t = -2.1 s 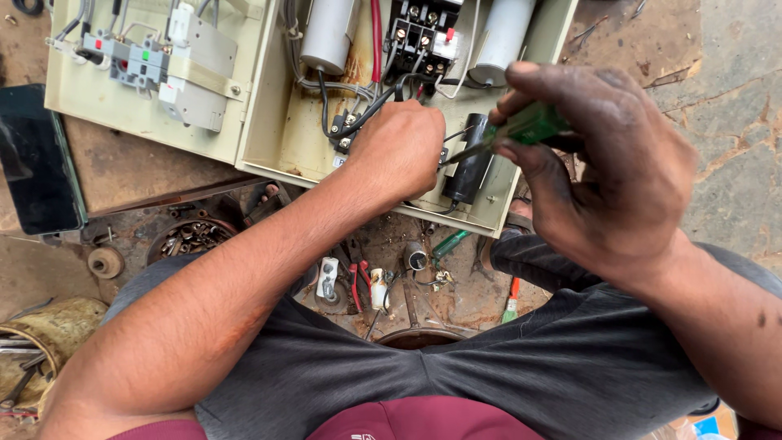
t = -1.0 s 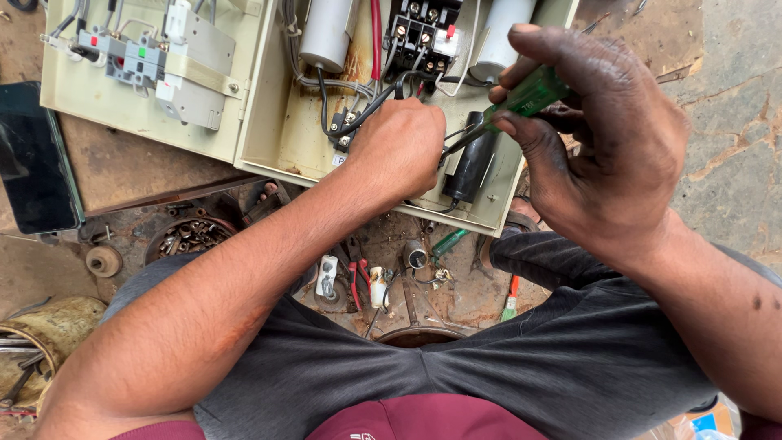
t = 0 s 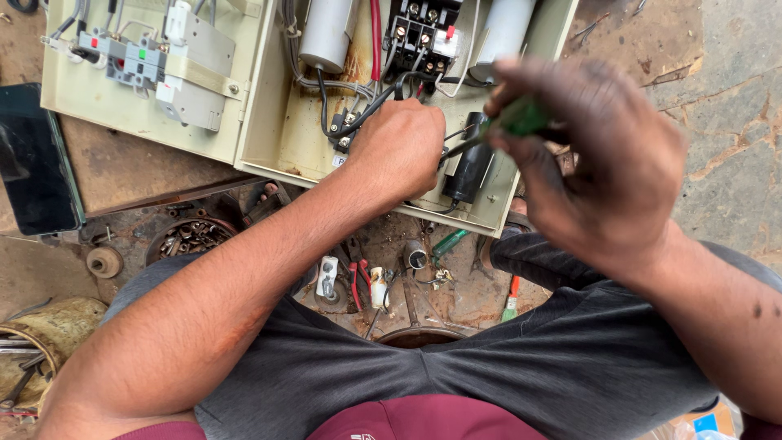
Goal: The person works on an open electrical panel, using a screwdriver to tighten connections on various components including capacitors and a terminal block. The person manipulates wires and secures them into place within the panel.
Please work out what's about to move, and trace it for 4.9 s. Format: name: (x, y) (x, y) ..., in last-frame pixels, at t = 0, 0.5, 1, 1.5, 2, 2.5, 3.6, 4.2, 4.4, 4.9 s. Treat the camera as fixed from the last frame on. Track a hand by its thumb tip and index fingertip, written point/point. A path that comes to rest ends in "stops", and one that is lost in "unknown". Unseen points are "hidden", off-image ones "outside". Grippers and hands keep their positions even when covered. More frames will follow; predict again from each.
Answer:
green-handled screwdriver: (505, 125) (489, 151) (487, 151) (513, 124) (512, 122) (485, 154) (503, 121) (471, 116) stops
right hand: (490, 125)/(499, 66) (505, 165)/(506, 116) (494, 169)/(500, 108) (502, 134)/(536, 69) (501, 132)/(534, 68) (491, 166)/(481, 113) (518, 129)/(512, 79) (489, 124)/(455, 83) (486, 123)/(449, 82) (494, 122)/(457, 74)

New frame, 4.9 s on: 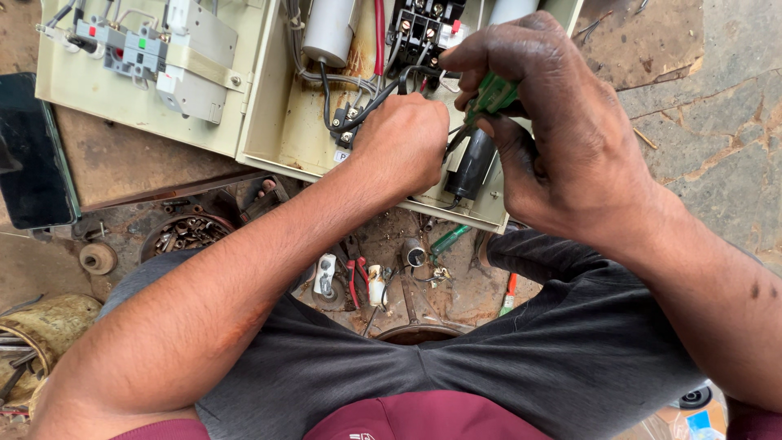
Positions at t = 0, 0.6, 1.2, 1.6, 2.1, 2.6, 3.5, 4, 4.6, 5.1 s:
green-handled screwdriver: (484, 104) (490, 108) (501, 138) (517, 129) (622, 65) (620, 66) (479, 86) (477, 93) (568, 48) (645, 47)
thin black wire: (455, 130) (456, 129) (455, 129) (455, 126) (451, 121) (446, 115) (450, 120) (446, 129) (437, 164) (429, 165)
left hand: (424, 153)/(422, 141) (419, 154)/(420, 142) (415, 159)/(416, 145) (417, 163)/(416, 143) (421, 161)/(402, 144) (438, 131)/(436, 118) (445, 130)/(447, 112) (439, 136)/(437, 122) (420, 155)/(421, 145) (399, 150)/(396, 141)
right hand: (507, 116)/(475, 65) (499, 120)/(479, 68) (524, 139)/(510, 89) (493, 159)/(523, 67) (613, 93)/(674, 37) (618, 100)/(659, 55) (470, 95)/(493, 91) (475, 107)/(495, 99) (561, 103)/(592, 47) (633, 87)/(665, 52)

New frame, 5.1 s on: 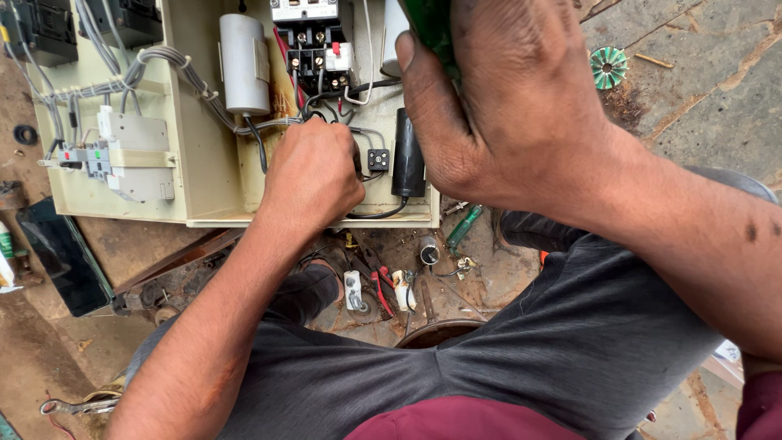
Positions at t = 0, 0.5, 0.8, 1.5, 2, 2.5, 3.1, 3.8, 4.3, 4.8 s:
green-handled screwdriver: (431, 31) (436, 32) (415, 37) (430, 70) (364, 99) (365, 109) (357, 114) (325, 141) (313, 148) (316, 150)
left hand: (337, 174)/(334, 166) (337, 176)/(336, 171) (340, 177)/(336, 170) (349, 172)/(346, 166) (351, 180)/(359, 162) (357, 171)/(363, 158) (351, 175)/(350, 147) (352, 171)/(361, 158) (361, 163)/(371, 151) (362, 164)/(371, 154)
right hand: (453, 66)/(443, 32) (441, 62)/(435, 11) (420, 71)/(414, 5) (385, 129)/(424, 35) (349, 142)/(359, 59) (353, 149)/(359, 80) (349, 142)/(342, 84) (335, 157)/(290, 120) (361, 163)/(286, 131) (370, 163)/(293, 136)

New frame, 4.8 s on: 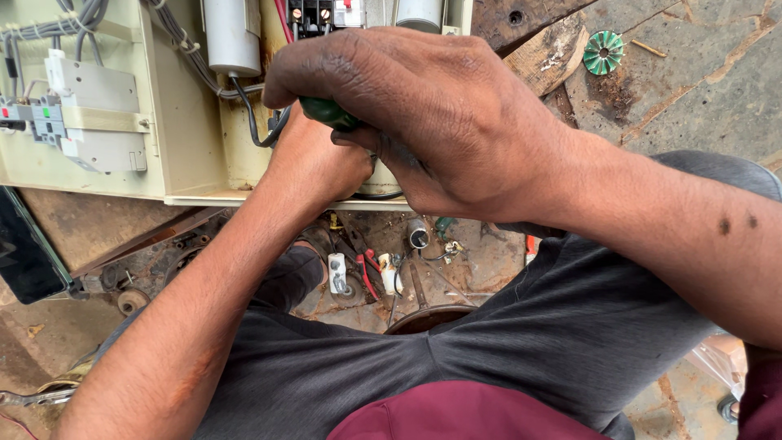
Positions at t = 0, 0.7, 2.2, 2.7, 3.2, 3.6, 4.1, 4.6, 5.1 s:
green-handled screwdriver: (330, 112) hidden (381, 73) (376, 75) (363, 101) (359, 115) (378, 127) (397, 63) (386, 56)
left hand: (360, 141)/(370, 130) (384, 151)/(377, 124) (351, 143)/(360, 114) (352, 145)/(368, 114) (354, 141)/(369, 115) (358, 137)/(370, 116) (367, 151)/(355, 114) (350, 144)/(349, 120) (347, 147)/(352, 114)
right hand: (387, 134)/(309, 91) (390, 162)/(316, 110) (414, 97)/(362, 31) (410, 99)/(359, 37) (409, 118)/(333, 62) (371, 148)/(310, 76) (385, 154)/(340, 68) (417, 88)/(404, 28) (386, 95)/(382, 5)

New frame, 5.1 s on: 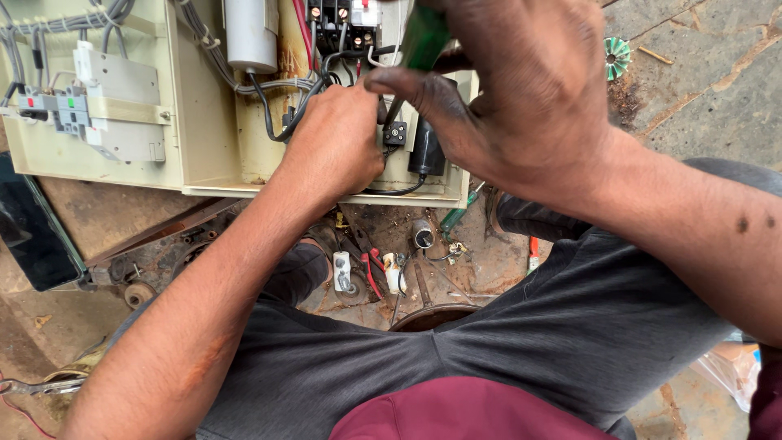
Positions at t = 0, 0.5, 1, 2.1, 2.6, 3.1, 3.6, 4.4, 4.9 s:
green-handled screwdriver: (418, 51) (408, 49) (400, 53) (395, 105) (425, 101) (426, 104) (412, 69) (384, 73) (394, 83)
left hand: (362, 145)/(369, 112) (364, 142)/(369, 129) (368, 138)/(374, 121) (373, 140)/(370, 112) (367, 143)/(364, 107) (366, 146)/(363, 111) (361, 136)/(365, 112) (410, 127)/(405, 112) (407, 129)/(403, 111)
right hand: (413, 91)/(419, 1) (416, 95)/(416, 7) (411, 103)/(392, 12) (408, 126)/(366, 55) (416, 133)/(394, 54) (425, 113)/(416, 47) (449, 83)/(402, 50) (441, 94)/(383, 65) (438, 101)/(392, 78)

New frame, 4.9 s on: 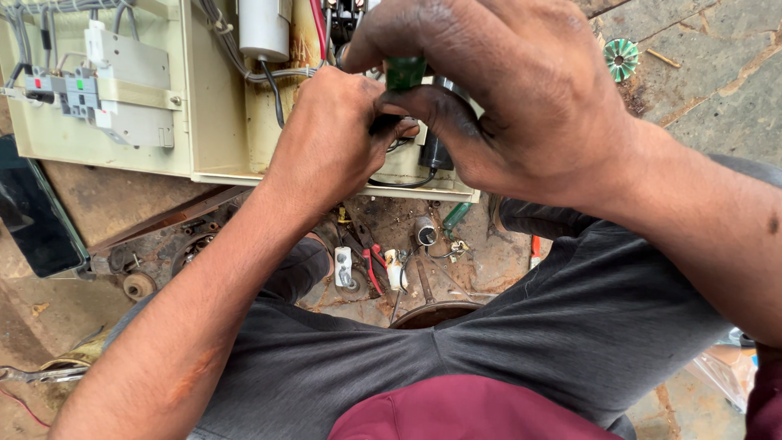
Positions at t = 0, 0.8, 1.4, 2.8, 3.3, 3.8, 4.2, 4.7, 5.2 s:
green-handled screwdriver: (403, 75) (403, 105) (410, 96) (400, 113) (409, 103) (403, 116) (398, 121) (405, 97) (410, 90)
left hand: (412, 125)/(409, 107) (407, 122)/(394, 124) (394, 120)/(387, 128) (397, 126)/(391, 126) (391, 132)/(406, 131) (387, 137)/(395, 131) (399, 132)/(389, 135) (412, 129)/(405, 124) (415, 126)/(413, 123)
right hand: (446, 94)/(402, 68) (417, 132)/(390, 60) (413, 132)/(408, 63) (454, 134)/(408, 77) (400, 147)/(410, 59) (427, 141)/(405, 82) (477, 123)/(403, 72) (403, 125)/(413, 62) (430, 116)/(407, 52)

